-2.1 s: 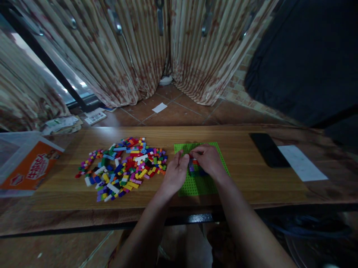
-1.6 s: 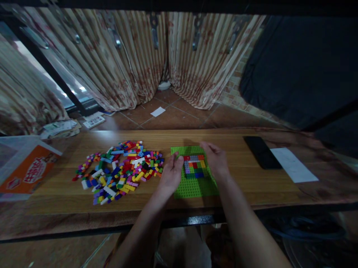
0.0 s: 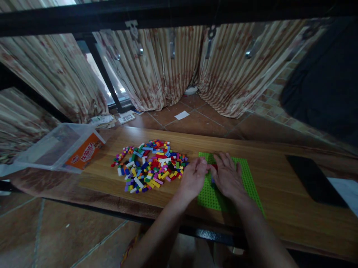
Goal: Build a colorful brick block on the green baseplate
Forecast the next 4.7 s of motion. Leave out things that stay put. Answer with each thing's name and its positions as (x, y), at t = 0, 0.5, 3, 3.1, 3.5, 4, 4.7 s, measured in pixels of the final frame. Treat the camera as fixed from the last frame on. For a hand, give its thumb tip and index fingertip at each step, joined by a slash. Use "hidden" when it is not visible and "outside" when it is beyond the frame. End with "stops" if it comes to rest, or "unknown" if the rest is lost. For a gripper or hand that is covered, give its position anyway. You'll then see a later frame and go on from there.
small pink brick: hidden hidden hidden hidden (192, 169) (193, 170) (184, 167)
left hand: (206, 160)/(209, 162) (205, 162)/(210, 164) (242, 186)/(228, 209) (247, 189)/(232, 211) (243, 171)/(231, 192) unknown
right hand: (211, 165)/(213, 156) (211, 165)/(214, 156) (181, 173)/(177, 175) (179, 173)/(175, 175) (167, 184)/(162, 185) (196, 168)/(192, 165) (190, 167)/(184, 165)

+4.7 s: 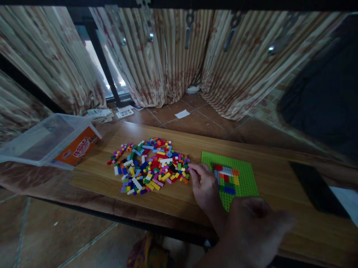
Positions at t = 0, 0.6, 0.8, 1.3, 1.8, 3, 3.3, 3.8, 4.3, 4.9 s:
small pink brick: (189, 170) (226, 166) (237, 165) (226, 170) (224, 170) (224, 171) (224, 174) (236, 173) (238, 169) (229, 174)
left hand: (289, 219)/(275, 232) (302, 225)/(285, 235) (290, 222)/(279, 233) (287, 224)/(281, 236) (288, 224)/(282, 237) (286, 225)/(280, 238) (287, 226)/(280, 237) (286, 226)/(280, 238) (235, 178)/(240, 182) (229, 173)/(232, 179)
right hand: (194, 170)/(187, 167) (226, 163)/(222, 161) (236, 165)/(234, 164) (230, 171)/(227, 172) (227, 173)/(224, 172) (228, 175)/(224, 175) (228, 175)/(226, 177) (235, 167)/(232, 167) (241, 170)/(238, 169) (231, 176)/(228, 174)

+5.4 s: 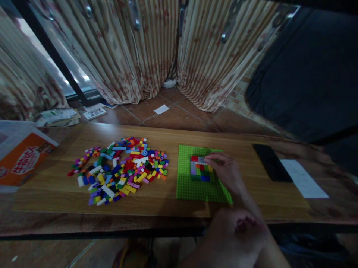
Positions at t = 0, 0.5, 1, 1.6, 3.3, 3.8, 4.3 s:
small pink brick: (205, 159) (199, 162) (199, 161) (201, 161) (194, 166) (194, 166) hidden
left hand: (262, 225)/(264, 229) (241, 208)/(246, 211) (241, 208)/(245, 210) (240, 208)/(244, 207) unknown
right hand: (206, 159)/(206, 159) (201, 162)/(201, 162) (200, 162)/(201, 161) (203, 159)/(206, 160) (158, 178)/(153, 179) (145, 185)/(144, 186) (175, 162)/(172, 159)

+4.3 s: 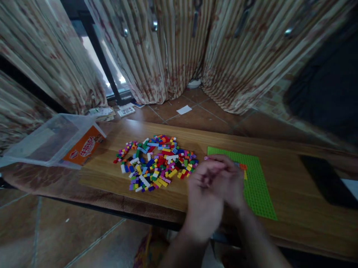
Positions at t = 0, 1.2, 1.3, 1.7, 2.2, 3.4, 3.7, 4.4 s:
small pink brick: (206, 158) (241, 168) (240, 169) (256, 166) (242, 166) (239, 166) stops
small pink brick: hidden hidden hidden (230, 166) (233, 167) (230, 168) (229, 168) (234, 171)
right hand: (209, 162)/(206, 159) (226, 170)/(227, 167) (226, 171)/(226, 168) (247, 161)/(246, 160) (237, 167)/(236, 169) (237, 164)/(238, 163) (235, 165)/(238, 163) (243, 160)/(242, 161)

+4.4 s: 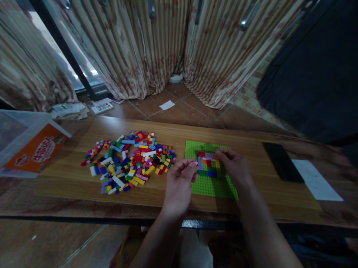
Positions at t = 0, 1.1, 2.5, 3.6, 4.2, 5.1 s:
small pink brick: (196, 163) (220, 156) (207, 160) (207, 159) (207, 159) hidden
left hand: (198, 162)/(198, 164) (196, 163)/(193, 161) (196, 163)/(194, 162) (196, 164)/(194, 163) (249, 229)/(255, 231) (184, 160)/(185, 160)
right hand: (216, 151)/(216, 152) (221, 157)/(219, 158) (207, 158)/(207, 160) (222, 150)/(220, 151) (156, 181)/(153, 183) (179, 164)/(177, 163)

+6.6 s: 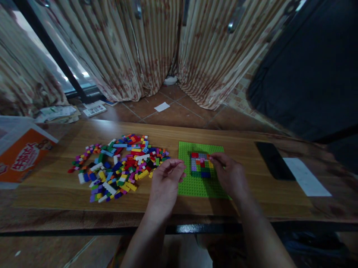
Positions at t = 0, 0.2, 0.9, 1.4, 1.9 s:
small pink brick: (209, 156) (206, 160) stops
right hand: (212, 159)/(209, 157) (209, 160)/(205, 160) (205, 161)/(204, 160) stops

